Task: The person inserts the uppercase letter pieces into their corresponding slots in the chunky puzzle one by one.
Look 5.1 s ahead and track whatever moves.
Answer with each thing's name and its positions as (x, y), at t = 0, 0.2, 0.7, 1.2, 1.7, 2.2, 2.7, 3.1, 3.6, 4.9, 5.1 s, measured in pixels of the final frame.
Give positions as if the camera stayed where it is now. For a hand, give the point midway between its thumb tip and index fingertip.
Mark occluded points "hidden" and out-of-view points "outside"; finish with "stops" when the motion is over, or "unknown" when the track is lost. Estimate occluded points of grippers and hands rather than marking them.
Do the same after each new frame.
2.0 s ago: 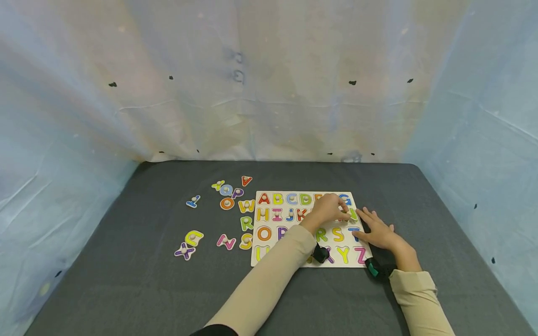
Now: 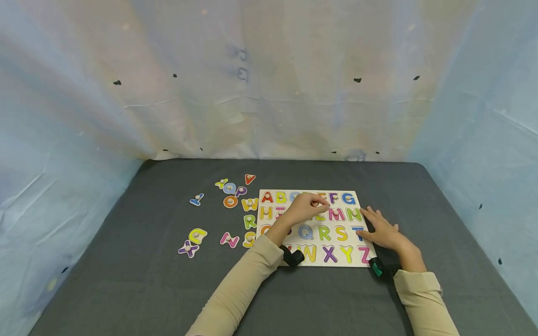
orange letter O piece: (230, 202) (230, 202) (230, 202) (230, 202) (230, 202) (231, 202) (231, 201) (236, 198) (250, 206) (268, 231) (268, 231)
left hand: (326, 207) (308, 202) (268, 194) (242, 191) (229, 197) (226, 201) (226, 202) (230, 200) (246, 207) (262, 232) (263, 233)

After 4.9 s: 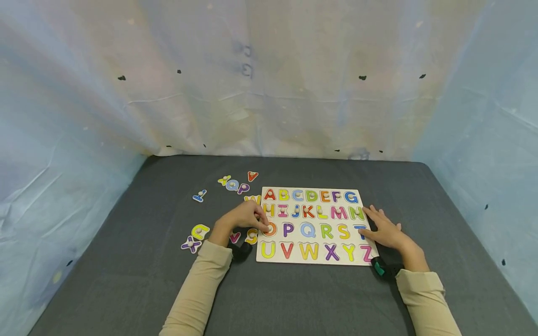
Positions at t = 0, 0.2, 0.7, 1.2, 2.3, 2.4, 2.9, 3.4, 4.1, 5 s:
purple letter P piece: (244, 189) (244, 189) (244, 189) (244, 189) (244, 188) (245, 189) (244, 189) (251, 186) (267, 205) (285, 223)
left hand: (265, 230) (265, 230) (264, 225) (251, 202) (240, 188) (240, 188) (239, 188) (245, 185) (263, 205) (281, 223)

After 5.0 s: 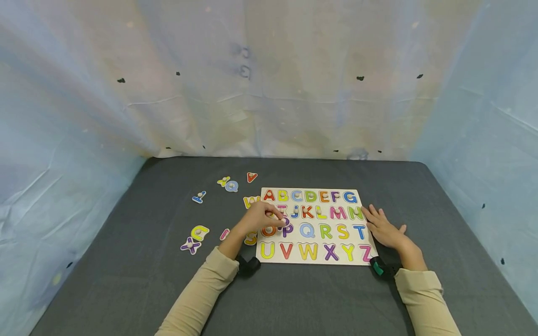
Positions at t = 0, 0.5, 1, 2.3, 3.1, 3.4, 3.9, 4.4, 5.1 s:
light blue letter Q piece: (231, 186) (231, 186) (231, 186) (231, 186) (231, 186) (232, 187) (233, 187) (249, 190) (295, 213)
left hand: (281, 224) (283, 228) (284, 230) (242, 198) (223, 183) (226, 182) (227, 185) (242, 188) (290, 213)

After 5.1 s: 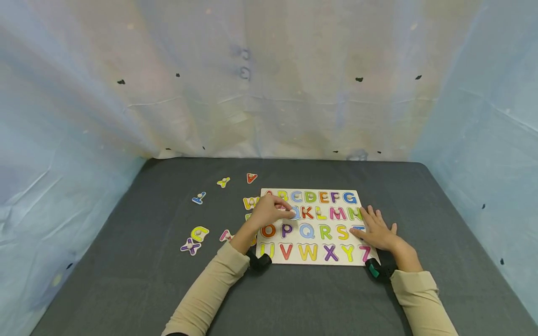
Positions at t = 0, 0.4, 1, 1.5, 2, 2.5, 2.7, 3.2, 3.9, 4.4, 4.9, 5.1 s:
light blue letter Q piece: (295, 214) (307, 228) stops
green letter R piece: (248, 217) (248, 217) (248, 217) (248, 217) (248, 217) (252, 221) (252, 221) (253, 219) (288, 224) (319, 230) (325, 232) (325, 232)
left hand: (290, 214) (302, 229) (304, 232) (286, 221) (255, 210) (247, 218) (247, 220) (248, 218) (284, 222) (314, 229) (322, 231) (323, 231)

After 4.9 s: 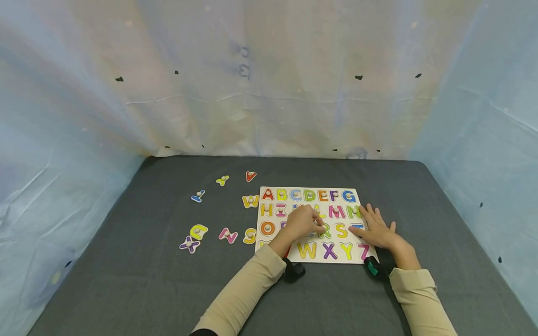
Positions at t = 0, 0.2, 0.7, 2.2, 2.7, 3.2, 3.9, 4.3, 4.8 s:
yellow letter S piece: (250, 236) (250, 236) (250, 236) (249, 237) (252, 235) (279, 226) (319, 223) (339, 229) (342, 232)
left hand: (321, 230) (322, 230) (311, 227) (247, 238) (249, 235) (275, 226) (318, 226) (336, 228) (339, 232)

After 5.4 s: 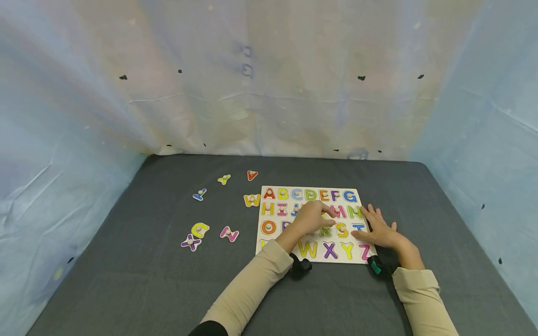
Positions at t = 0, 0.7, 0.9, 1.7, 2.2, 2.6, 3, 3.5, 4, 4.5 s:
blue letter T piece: (199, 195) (199, 195) (199, 195) (199, 195) (202, 195) (207, 194) (210, 194) (220, 190) (263, 201) (302, 211)
left hand: (333, 221) (267, 191) (248, 187) (195, 188) (196, 194) (201, 193) (202, 194) (215, 192) (266, 203) (303, 217)

